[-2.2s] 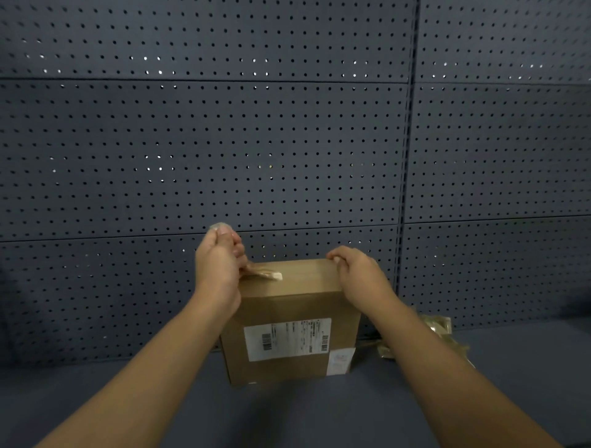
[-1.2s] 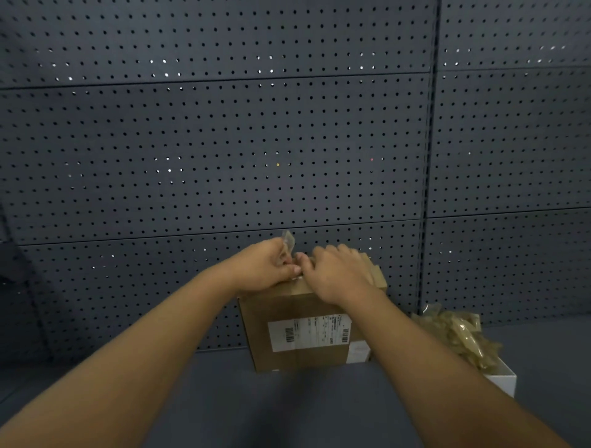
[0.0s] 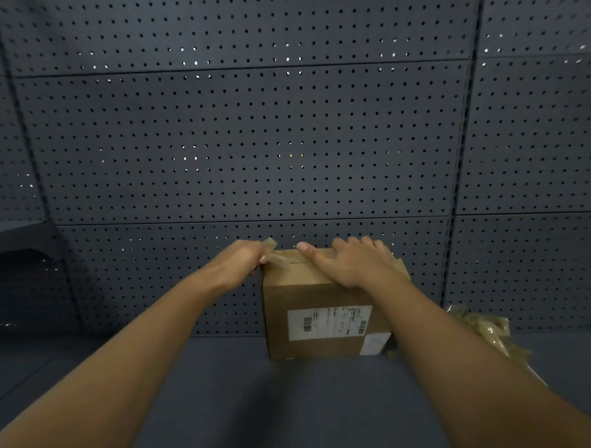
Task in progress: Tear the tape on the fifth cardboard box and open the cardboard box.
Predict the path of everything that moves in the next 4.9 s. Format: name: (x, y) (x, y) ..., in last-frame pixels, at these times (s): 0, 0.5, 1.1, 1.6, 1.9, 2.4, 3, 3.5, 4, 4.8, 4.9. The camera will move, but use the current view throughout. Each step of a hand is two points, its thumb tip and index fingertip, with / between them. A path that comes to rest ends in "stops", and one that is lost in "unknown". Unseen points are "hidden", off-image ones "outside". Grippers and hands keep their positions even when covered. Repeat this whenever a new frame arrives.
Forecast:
torn strip of packing tape: (272, 253) (246, 252) (236, 277) (244, 248) (261, 258) (254, 252) (243, 291) (248, 271) (252, 285) (249, 255) (260, 249)
left hand: (268, 241)/(258, 264) (269, 255)/(270, 261) (246, 269)/(252, 266) (263, 228)/(259, 257) (306, 253)/(262, 255) (258, 254)/(256, 261) (242, 293)/(247, 298) (237, 287)/(254, 267) (249, 291)/(247, 300) (257, 254)/(260, 243) (265, 257)/(271, 241)
right hand: (302, 246)/(332, 248) (297, 248)/(328, 248) (297, 250)/(329, 248) (296, 248)/(330, 245) (296, 249)/(332, 245) (298, 247)/(332, 245) (298, 247)/(330, 244) (297, 247)/(330, 244) (298, 246)/(331, 244) (305, 244)/(325, 244) (317, 247)/(317, 238)

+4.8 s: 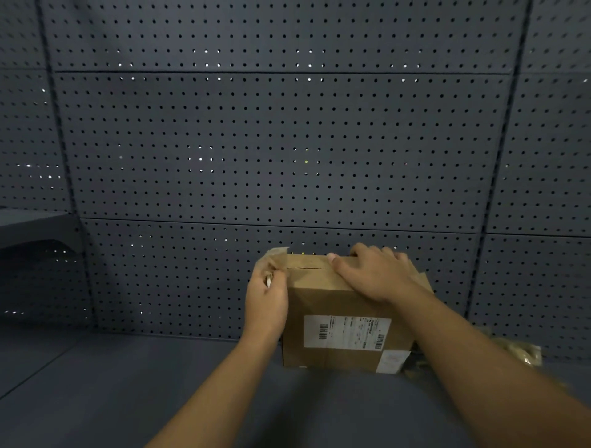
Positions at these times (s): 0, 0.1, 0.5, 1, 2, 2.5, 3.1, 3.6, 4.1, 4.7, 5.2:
brown cardboard box with white labels: (350, 315) (351, 315) (355, 321) (355, 321) (352, 321) (348, 314) (346, 315) (349, 318) (341, 317) (336, 334) (318, 332)
torn strip of packing tape: (273, 260) (285, 256) (326, 254) (358, 244) (389, 232) (493, 290) (502, 355) hidden hidden hidden hidden
left hand: (282, 260)/(285, 249) (289, 264)/(297, 248) (318, 263)/(323, 264) (368, 249)/(361, 247) (413, 277)/(363, 236) (439, 304)/(385, 251) (433, 295)/(378, 261) (406, 286)/(384, 252) (370, 320)/(360, 246) (348, 336)/(367, 273) (332, 352)/(331, 325)
right hand: (330, 253)/(349, 254) (343, 257)/(342, 248) (339, 268)/(336, 265) (368, 241)/(365, 248) (392, 236)/(392, 221) (503, 289)/(498, 292) (529, 369)/(534, 381) (511, 323)/(522, 330) (394, 286)/(410, 276) (405, 290)/(378, 305) (352, 298)/(358, 293)

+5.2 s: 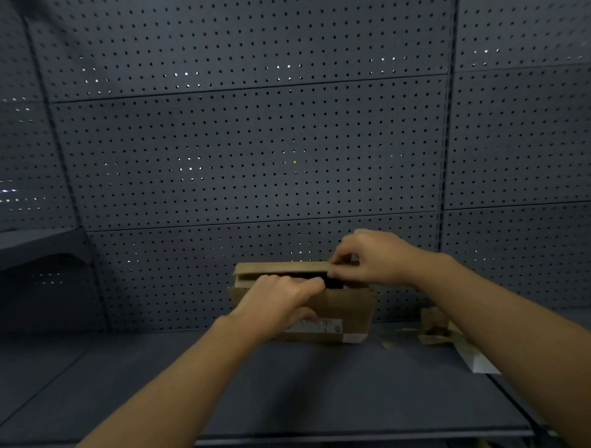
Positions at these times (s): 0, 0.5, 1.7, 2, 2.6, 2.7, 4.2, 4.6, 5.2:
brown cardboard box with white labels: (305, 303) (307, 299) (314, 304) (324, 279) (279, 295) (278, 292) (293, 300) stops
left hand: (317, 316)/(314, 294) (276, 307)/(273, 297) (323, 313)/(319, 240) (281, 292)/(272, 231) (239, 315)/(233, 282) (236, 314)/(219, 271) (283, 258)/(292, 250) (283, 261)/(292, 252) (339, 316)/(321, 243)
right hand: (329, 270)/(335, 267) (328, 257)/(341, 255) (333, 249)/(331, 257) (365, 242)/(368, 262) (350, 306)/(348, 269) (349, 301)/(348, 267) (352, 252)/(347, 246) (364, 259)/(358, 252) (360, 267)/(367, 273)

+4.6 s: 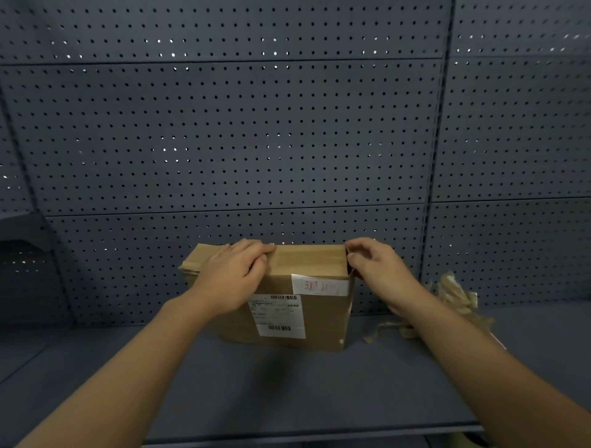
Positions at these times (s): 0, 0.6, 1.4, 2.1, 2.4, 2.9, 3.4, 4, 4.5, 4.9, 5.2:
brown cardboard box with white labels: (273, 296) (275, 296) (326, 282) (256, 273) (233, 277) (241, 300) (238, 303) (238, 300) (323, 267) (314, 275) (300, 274)
left hand: (263, 252)/(273, 243) (321, 312)/(304, 234) (306, 306)/(301, 233) (331, 279)/(303, 208) (326, 277)/(296, 212) (326, 303)/(299, 246) (318, 309)/(295, 252) (321, 309)/(298, 252) (305, 287)/(275, 221) (283, 299)/(260, 239) (271, 274)/(273, 202)
right hand: (349, 252)/(343, 244) (344, 260)/(351, 266) (349, 258)/(340, 244) (339, 233)/(339, 239) (340, 236)/(339, 250) (344, 263)/(342, 275) (336, 274)/(335, 281) (336, 280)/(337, 285) (400, 234)/(402, 237) (384, 244)/(387, 244) (358, 253)/(359, 247)

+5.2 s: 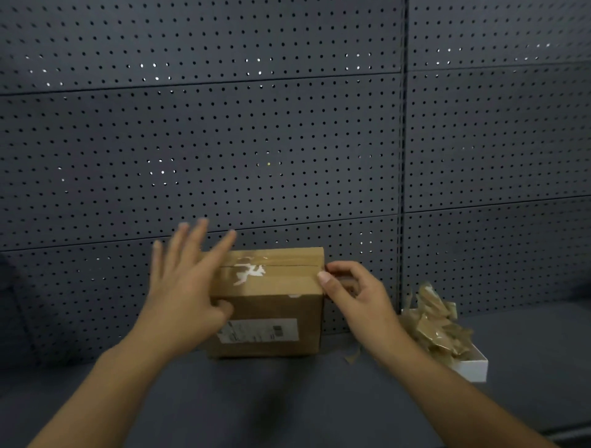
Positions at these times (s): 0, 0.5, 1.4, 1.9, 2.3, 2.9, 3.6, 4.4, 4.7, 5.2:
brown cardboard box with white labels: (265, 300) (247, 301) (307, 295) (301, 300) (308, 298) stops
left hand: (234, 302)/(233, 226) (292, 307)/(277, 236) (295, 330)/(283, 258) (291, 337)/(280, 266) (296, 332)/(284, 263) (285, 329)/(282, 259) stops
right hand: (324, 273)/(326, 266) (316, 288)/(314, 273) (324, 272)/(324, 262) (319, 269)/(317, 266) (328, 272)/(323, 264) (322, 282)/(313, 270) (325, 275)/(313, 262) (321, 277)/(309, 259) (324, 274)/(309, 265) (332, 268)/(319, 270)

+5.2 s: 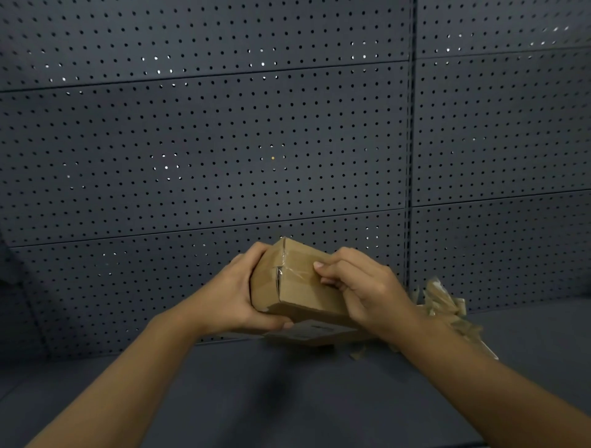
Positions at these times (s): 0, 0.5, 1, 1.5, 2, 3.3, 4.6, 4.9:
left hand: (292, 325)/(286, 256) (291, 325)/(285, 255) (292, 325)/(285, 254) (292, 323)/(287, 254) (295, 327)/(288, 256) (292, 331)/(286, 257) (304, 321)/(296, 256) (309, 322)/(297, 259)
right hand: (337, 264)/(323, 265) (329, 283)/(322, 275) (330, 276)/(325, 282) (332, 271)/(329, 277) (330, 279)/(330, 286) (332, 279)/(320, 260) (307, 276)/(304, 249) (306, 271)/(304, 256)

